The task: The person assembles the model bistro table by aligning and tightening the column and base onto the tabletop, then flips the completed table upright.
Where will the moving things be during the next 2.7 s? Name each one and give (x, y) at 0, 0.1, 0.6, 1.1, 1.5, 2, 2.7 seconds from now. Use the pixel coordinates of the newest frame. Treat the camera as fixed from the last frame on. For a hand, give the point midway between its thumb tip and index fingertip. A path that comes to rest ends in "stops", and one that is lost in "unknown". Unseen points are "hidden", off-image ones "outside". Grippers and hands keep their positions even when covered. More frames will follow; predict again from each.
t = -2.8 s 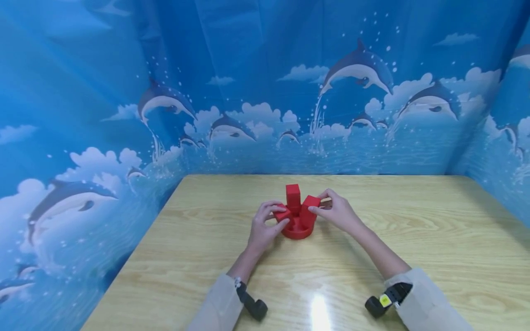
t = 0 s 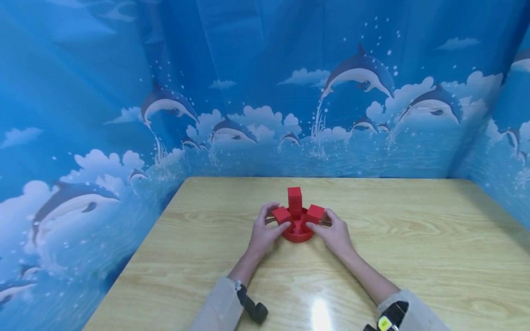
red round model tabletop with legs: (298, 227) (298, 227) (303, 224) (298, 219) (297, 218) (297, 217) (301, 212)
red block-shaped table leg: (314, 216) (314, 215) (321, 211) (313, 205) (312, 201) (312, 199) (320, 195)
left hand: (284, 212) (286, 214) (293, 220) (284, 212) (281, 211) (282, 209) (287, 202)
right hand: (310, 220) (311, 218) (322, 208) (321, 203) (306, 215) (309, 212) (315, 202)

